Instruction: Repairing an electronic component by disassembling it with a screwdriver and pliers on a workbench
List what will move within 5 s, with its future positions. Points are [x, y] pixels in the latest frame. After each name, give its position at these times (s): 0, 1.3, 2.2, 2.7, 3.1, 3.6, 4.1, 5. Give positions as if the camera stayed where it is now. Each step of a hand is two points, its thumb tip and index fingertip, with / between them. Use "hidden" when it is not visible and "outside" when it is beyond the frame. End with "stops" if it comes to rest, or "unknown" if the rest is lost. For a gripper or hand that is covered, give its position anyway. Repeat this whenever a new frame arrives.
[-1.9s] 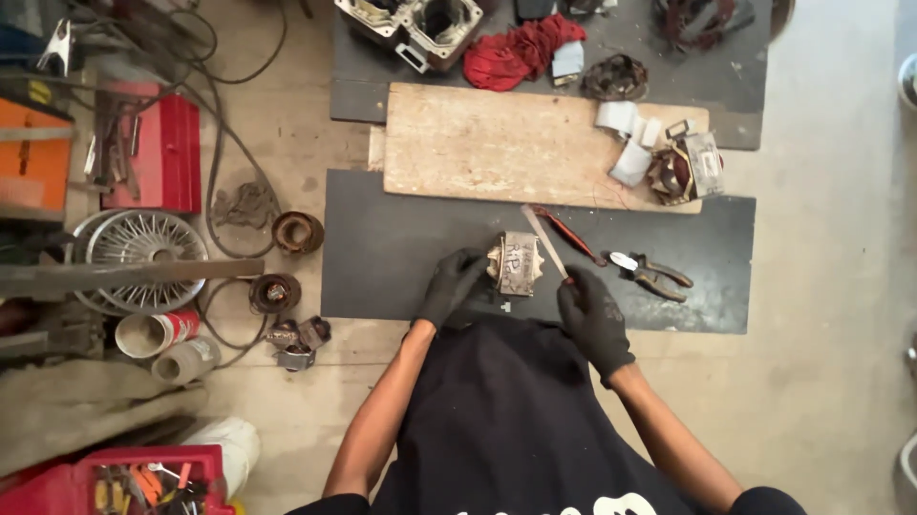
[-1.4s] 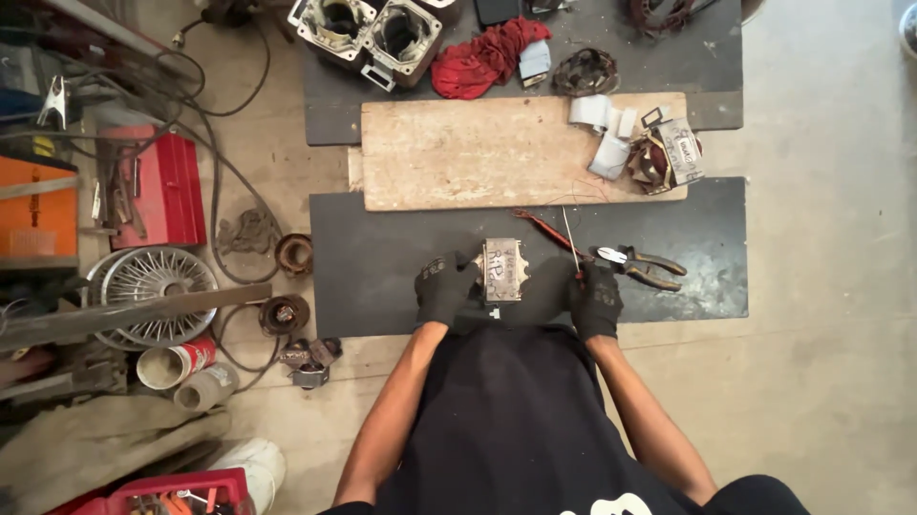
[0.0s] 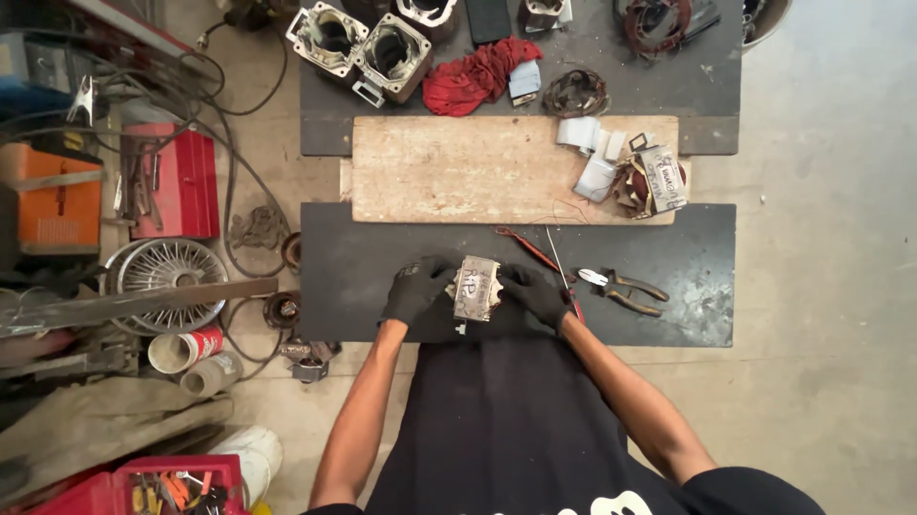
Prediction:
thin copper winding wire: hidden hidden [526, 307] [512, 311] [511, 302] [510, 292] [508, 286] [505, 277]
left hand: [457, 270]/[451, 263] [458, 270]/[459, 266] [470, 273]/[466, 262] [454, 273]/[454, 272] [440, 273]/[442, 268] [446, 284]/[443, 278] [446, 289]/[448, 277] [452, 304]/[445, 280]
right hand: [490, 282]/[490, 276] [494, 303]/[500, 282] [519, 279]/[519, 273] [498, 281]/[500, 279] [496, 278]/[500, 271] [515, 269]/[526, 256] [464, 307]/[500, 267] [495, 301]/[498, 288]

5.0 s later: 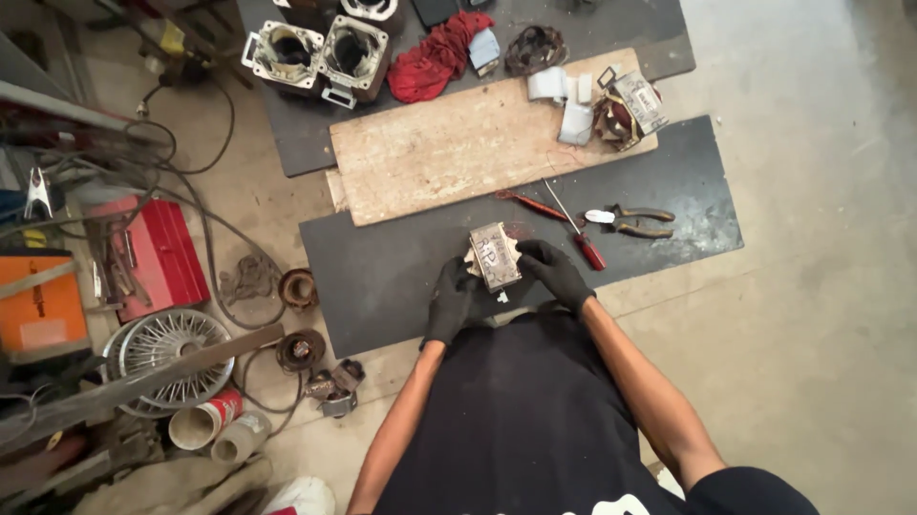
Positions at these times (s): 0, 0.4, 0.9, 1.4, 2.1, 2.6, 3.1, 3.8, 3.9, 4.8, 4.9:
left hand: [475, 275]/[461, 255] [485, 276]/[475, 259] [487, 269]/[475, 241] [481, 267]/[466, 243] [474, 259]/[460, 258] [467, 258]/[464, 259] [483, 260]/[467, 265] [456, 270]/[453, 279] [466, 274]/[460, 281] [465, 268]/[463, 269] [461, 262]/[457, 262]
right hand: [518, 258]/[516, 247] [514, 264]/[514, 261] [518, 266]/[512, 264] [521, 256]/[515, 254] [518, 254]/[522, 253] [517, 248]/[519, 243] [506, 230]/[505, 225] [511, 235]/[508, 230] [516, 235]/[512, 232] [513, 261]/[523, 272] [512, 263]/[517, 262]

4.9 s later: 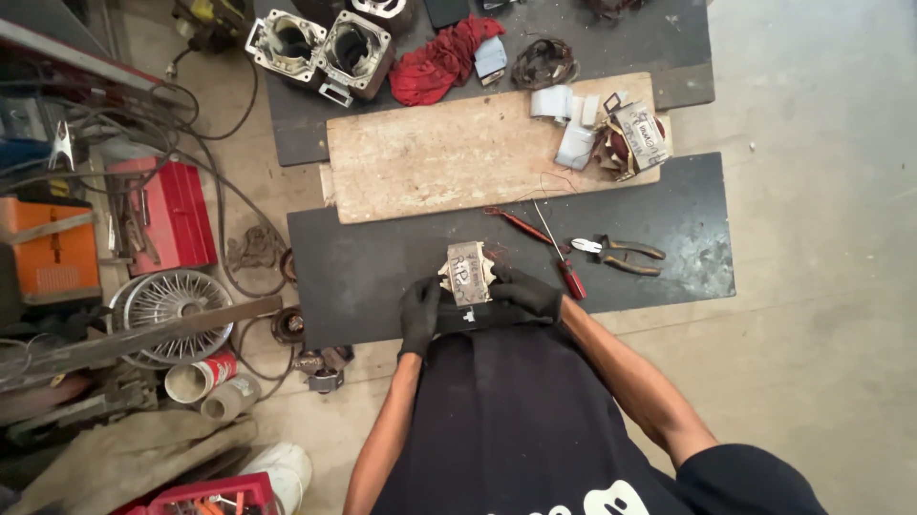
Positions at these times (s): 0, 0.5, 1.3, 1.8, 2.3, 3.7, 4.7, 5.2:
thin copper winding wire: [493, 253] [498, 250] [508, 287] [502, 252] hidden [503, 274] stops
left hand: [437, 275]/[436, 273] [448, 283]/[450, 272] [449, 271]/[461, 277] [450, 266]/[443, 268] [445, 267]/[437, 268] [447, 256]/[447, 254] [454, 254]/[452, 251] [450, 271]/[448, 265]
right hand: [476, 290]/[482, 289] [499, 269]/[499, 266] [497, 268]/[503, 270] [496, 273]/[501, 275] [491, 264]/[496, 259] [496, 250]/[489, 251] [486, 249]/[491, 250] [504, 248]/[507, 240]

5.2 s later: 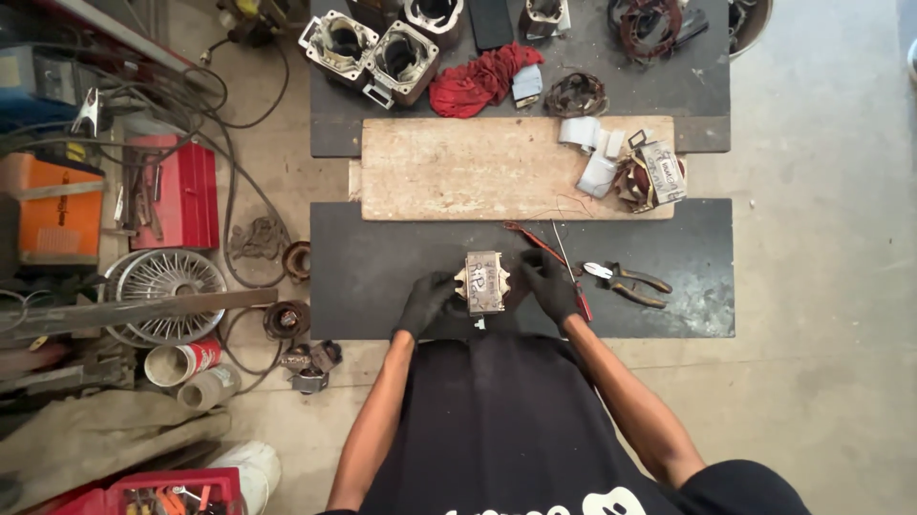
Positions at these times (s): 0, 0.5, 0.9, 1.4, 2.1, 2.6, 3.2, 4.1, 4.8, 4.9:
thin copper winding wire: [516, 293] hidden hidden hidden hidden [521, 286] [579, 264] [578, 295] [591, 270] [589, 274]
left hand: [461, 281]/[458, 275] [462, 299]/[466, 288] [444, 273]/[448, 272] [465, 277]/[456, 274] [460, 267]/[459, 269] [476, 256]/[472, 265] [472, 260]/[472, 260] [464, 258]/[472, 265] [471, 266]/[474, 268] [468, 269]/[468, 269]
right hand: [517, 264]/[519, 257] [509, 290]/[507, 283] [506, 271]/[506, 268] [501, 268]/[501, 262] [509, 274]/[509, 272] [523, 275]/[529, 271] [585, 253]/[581, 242] [500, 304]/[499, 288] [513, 276]/[516, 270] [507, 276]/[507, 262]

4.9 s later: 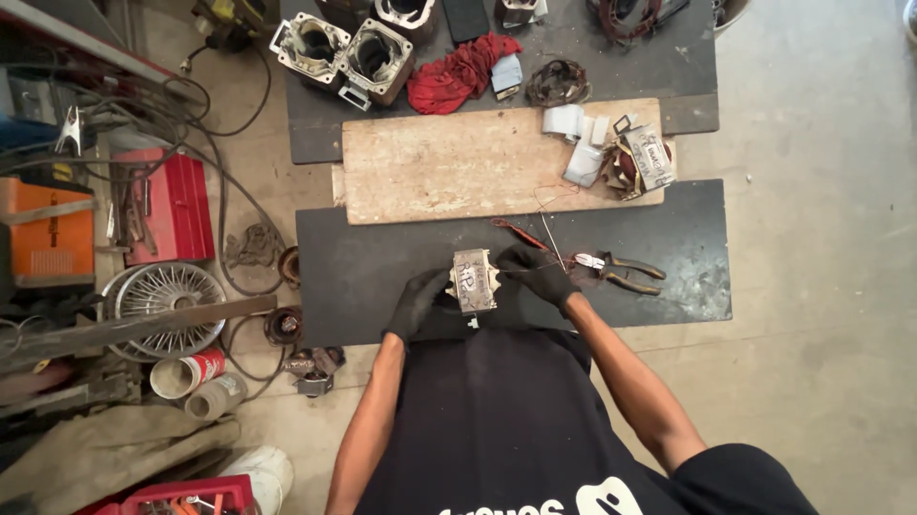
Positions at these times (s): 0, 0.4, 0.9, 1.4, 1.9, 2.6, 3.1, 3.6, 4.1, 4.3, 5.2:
thin copper winding wire: [579, 266] [582, 272] [583, 263] [583, 265] [574, 268] [572, 277] [579, 274] [565, 271] [565, 276] [564, 274] [561, 283]
right hand: [497, 273]/[497, 258] [501, 272]/[502, 265] [503, 273]/[508, 267] [508, 264]/[509, 257] [501, 260]/[503, 262] [490, 263]/[499, 268] [489, 255]/[494, 258] [498, 259]/[497, 258] [496, 258]/[497, 261] [491, 250]/[491, 249] [563, 302]/[564, 295]

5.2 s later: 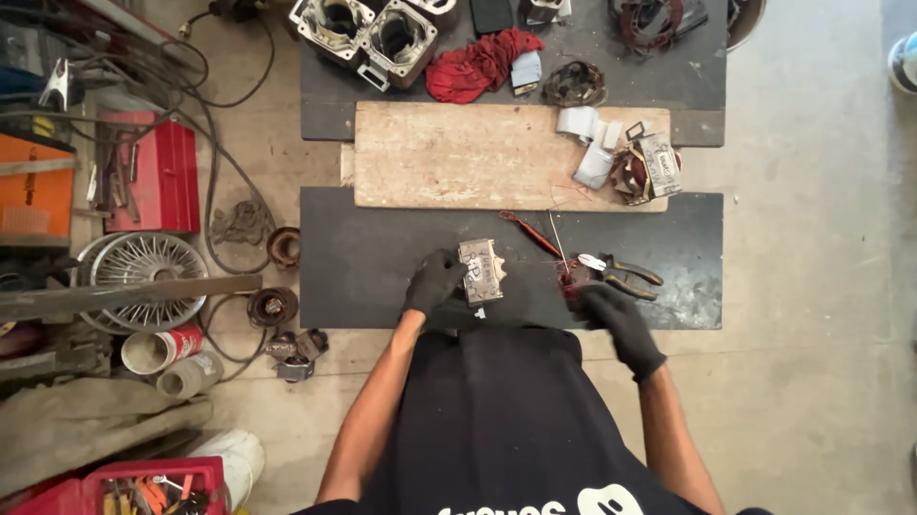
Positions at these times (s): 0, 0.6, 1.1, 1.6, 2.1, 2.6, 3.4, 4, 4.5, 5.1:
left hand: [471, 265]/[461, 265] [464, 261]/[456, 264] [453, 273]/[440, 264] [455, 279]/[458, 269] [441, 263]/[439, 266] [458, 261]/[452, 253] [445, 270]/[440, 274] [456, 272]/[454, 257] [454, 257]/[451, 252] [471, 268]/[470, 258]
right hand: [573, 298]/[573, 291] [523, 288]/[522, 280] [483, 273]/[502, 274] [511, 261]/[517, 250] [504, 254]/[501, 232] [498, 258]/[500, 249] [492, 251]/[487, 240] [501, 264]/[498, 250] [499, 264]/[488, 247] [570, 218]/[575, 213]

